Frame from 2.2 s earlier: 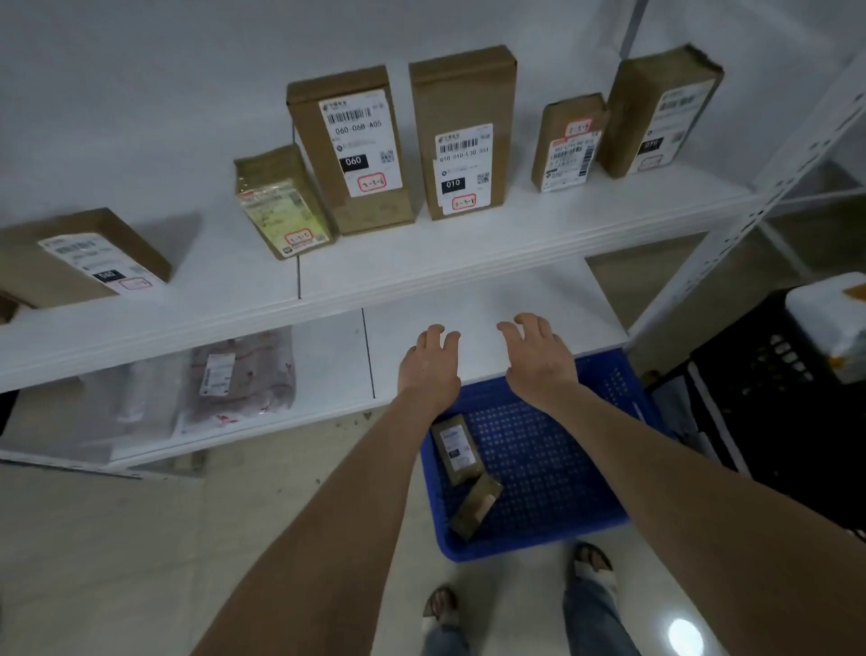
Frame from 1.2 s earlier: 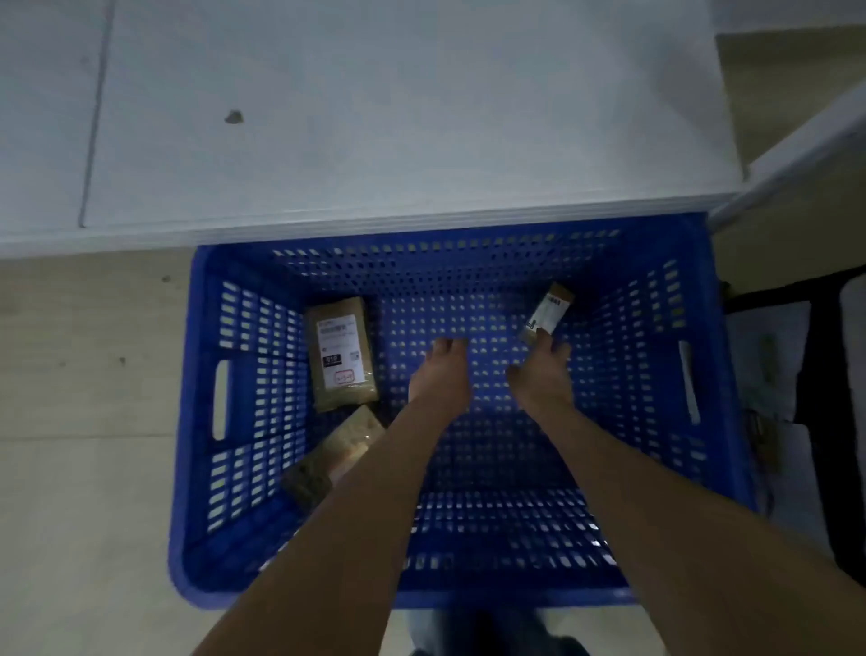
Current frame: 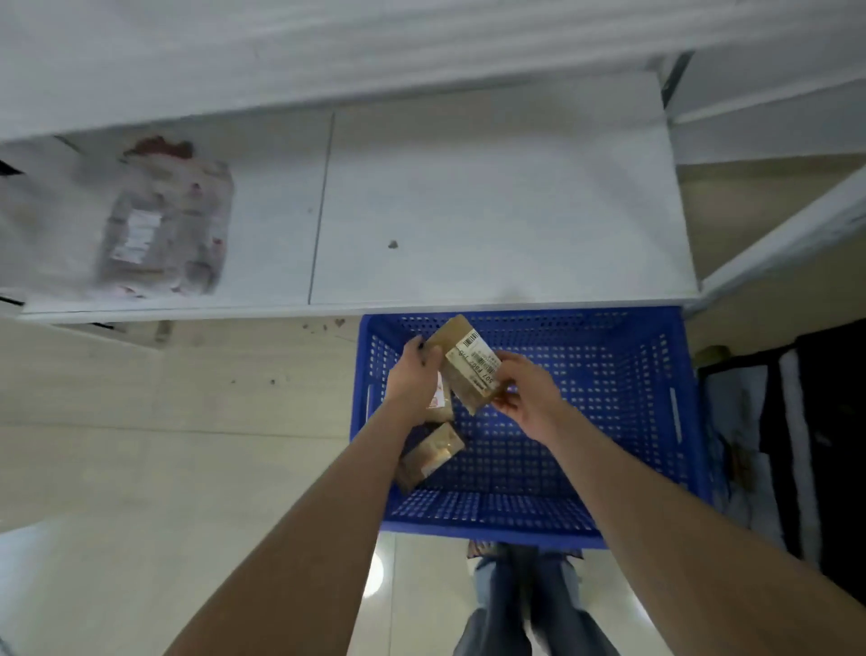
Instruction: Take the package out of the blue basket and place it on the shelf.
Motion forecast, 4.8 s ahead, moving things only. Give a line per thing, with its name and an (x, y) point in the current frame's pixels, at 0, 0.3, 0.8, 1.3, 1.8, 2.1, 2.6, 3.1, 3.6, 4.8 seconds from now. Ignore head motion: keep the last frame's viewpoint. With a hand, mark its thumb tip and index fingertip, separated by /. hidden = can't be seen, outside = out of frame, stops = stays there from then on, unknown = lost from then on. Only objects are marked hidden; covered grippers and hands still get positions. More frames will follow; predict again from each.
small brown cardboard box with white label: (467, 363) (447, 300) (428, 201) outside hidden hidden outside outside outside outside
left hand: (435, 345)/(420, 338) (432, 240)/(378, 287) (335, 288)/(347, 166) unknown
right hand: (495, 382)/(486, 361) (467, 348)/(480, 291) (519, 226)/(511, 189) (396, 60)/(427, 127) unknown

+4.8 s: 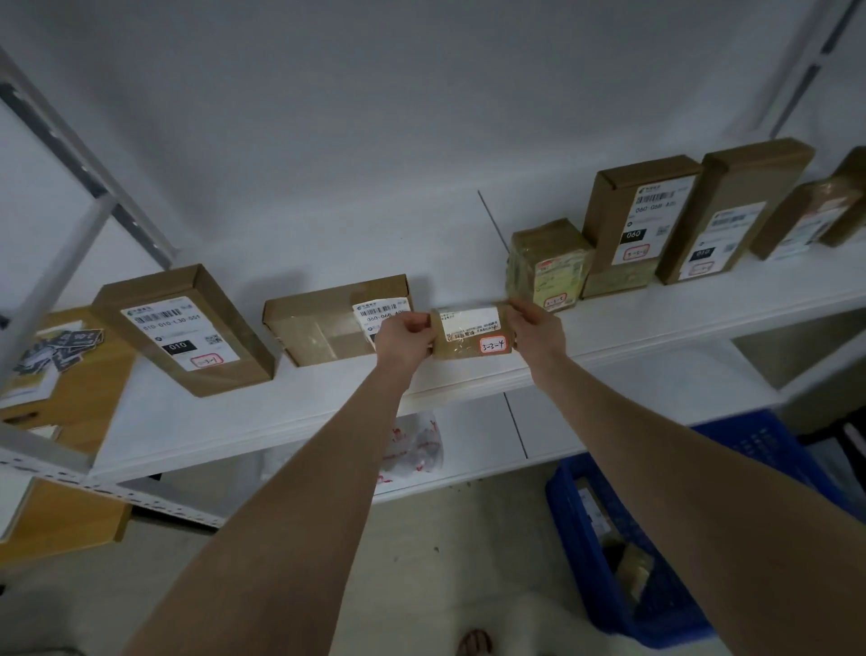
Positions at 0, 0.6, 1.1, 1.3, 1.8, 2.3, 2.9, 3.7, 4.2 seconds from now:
small brown cardboard box with white label: (471, 330) (494, 329) (482, 317) (473, 304) (459, 275) (461, 276) (459, 285) stops
left hand: (431, 336)/(431, 324) (468, 349)/(462, 315) (471, 355)/(477, 307) (461, 337)/(466, 293) (445, 303)/(449, 267) (447, 324)/(455, 287) (587, 415)/(596, 384) (742, 517)/(720, 484) (679, 527)/(658, 508)
right hand: (505, 309)/(497, 302) (531, 331)/(532, 309) (516, 345)/(496, 305) (504, 335)/(483, 293) (484, 305)/(466, 264) (498, 319)/(479, 281) (643, 429)/(643, 385) (800, 515)/(773, 468) (712, 515)/(686, 480)

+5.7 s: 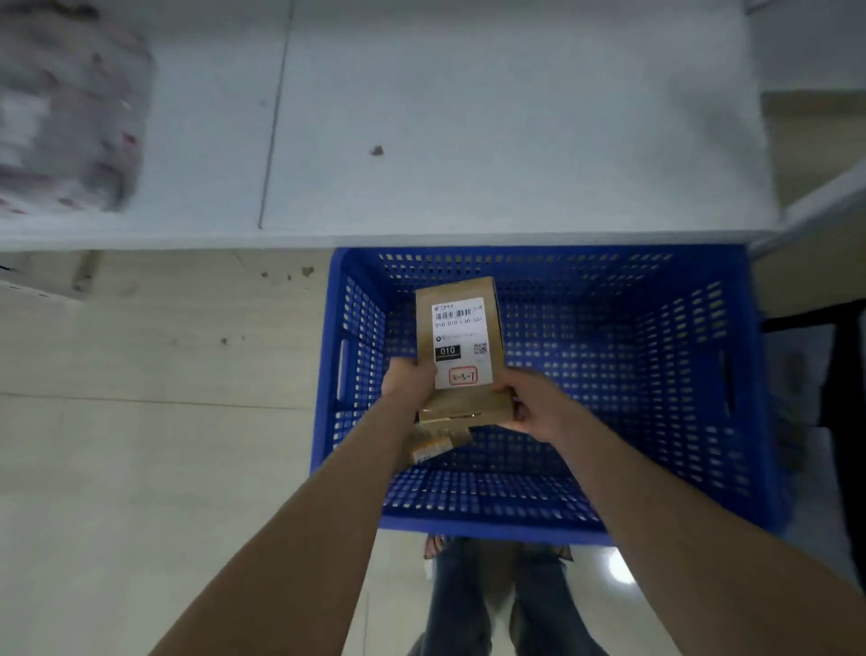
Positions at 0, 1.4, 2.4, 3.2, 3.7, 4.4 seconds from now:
tall flat brown box with 010 label: (463, 352) hidden hidden outside outside outside

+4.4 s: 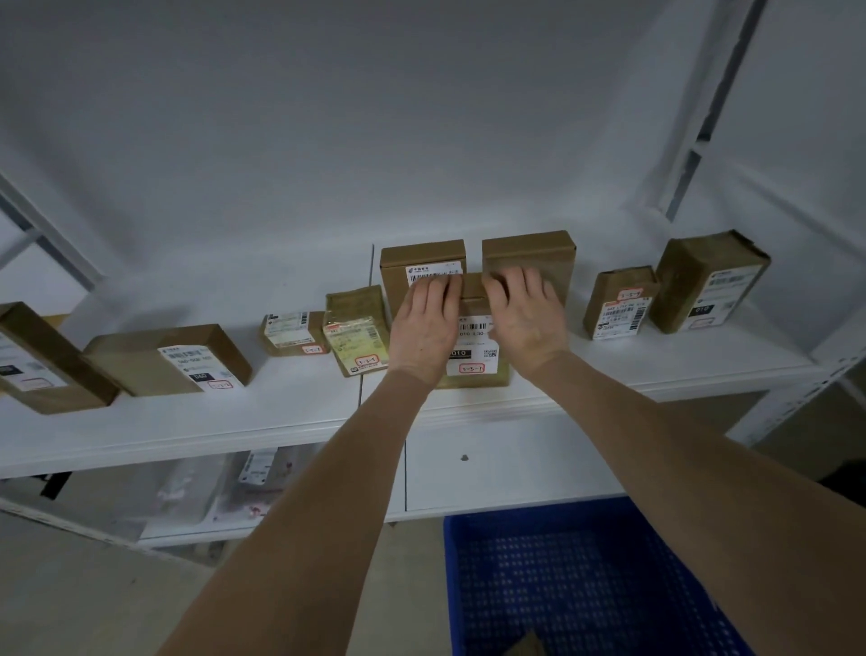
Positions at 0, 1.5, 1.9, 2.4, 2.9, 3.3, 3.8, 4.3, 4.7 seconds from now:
tall flat brown box with 010 label: (472, 333) (461, 314) (461, 306) stops
wide tape-wrapped brown box with orange-edged label: (525, 647) (525, 647) (525, 647) (525, 647) outside (517, 610) (535, 556) (560, 485) (605, 474)
left hand: (436, 336)/(444, 282) (439, 379)/(450, 337) (476, 470)/(483, 427) (523, 590)/(515, 573) (505, 648)/(502, 641) (501, 621)/(493, 612) (505, 554)/(477, 551) (527, 482)/(505, 492) (578, 512)/(528, 424)
right hand: (503, 344)/(498, 286) (515, 360)/(503, 313) (547, 460)/(524, 420) (571, 580)/(548, 533) (516, 628)/(538, 627) (524, 599)/(534, 596) (562, 554)/(565, 554) (615, 506)/(598, 476) (680, 408)/(630, 448)

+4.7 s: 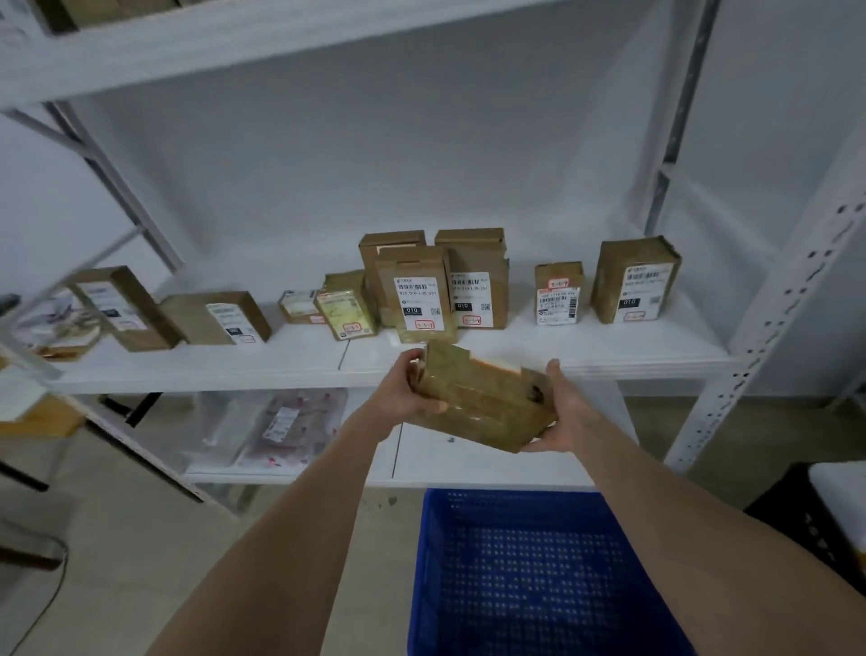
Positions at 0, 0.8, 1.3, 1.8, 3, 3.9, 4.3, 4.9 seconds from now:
wide tape-wrapped brown box with orange-edged label: (480, 396) (450, 352) (427, 342) (403, 349) (284, 334) (279, 331) (284, 327) (293, 314)
left hand: (450, 416)/(433, 359) (395, 330)/(401, 336) (369, 336)/(374, 321) (351, 330)/(353, 336) (227, 336)/(234, 313) (224, 326)/(231, 301) (240, 334)/(253, 303) (247, 328)/(259, 291)
right hand: (552, 357)/(517, 390) (496, 356)/(505, 337) (473, 345)/(488, 329) (441, 332)/(459, 337) (288, 337)/(308, 308) (280, 345)/(288, 309) (275, 335)/(266, 304) (281, 327)/(272, 292)

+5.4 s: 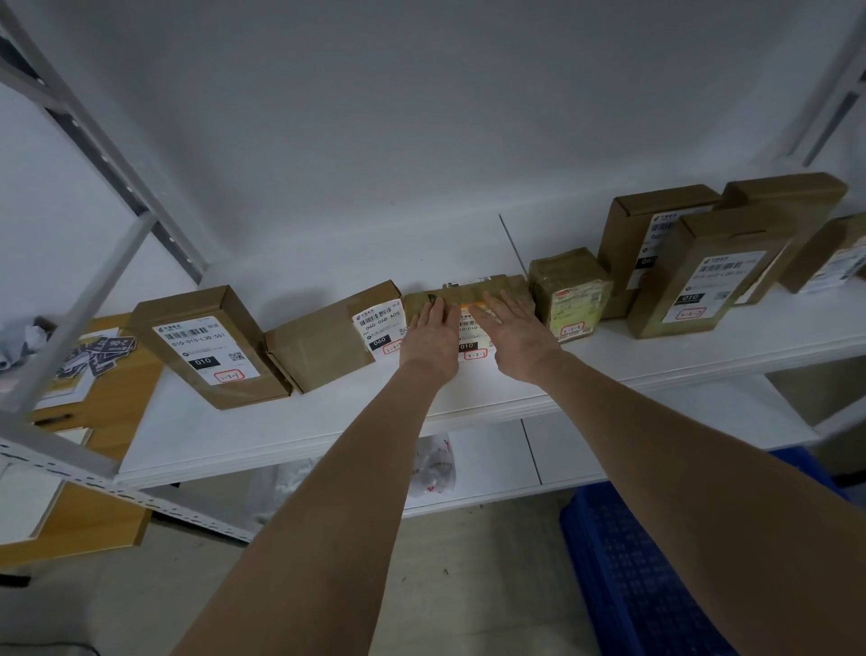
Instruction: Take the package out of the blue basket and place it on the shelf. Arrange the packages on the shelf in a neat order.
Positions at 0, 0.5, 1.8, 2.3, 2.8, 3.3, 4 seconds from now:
left hand: (446, 352)/(450, 296) (555, 384)/(574, 346) (841, 546)/(822, 509) (837, 434)/(820, 382) (746, 329)/(746, 258) outside unknown
right hand: (498, 347)/(473, 296) (595, 405)/(601, 348) outside outside (854, 325)/(830, 252) outside unknown

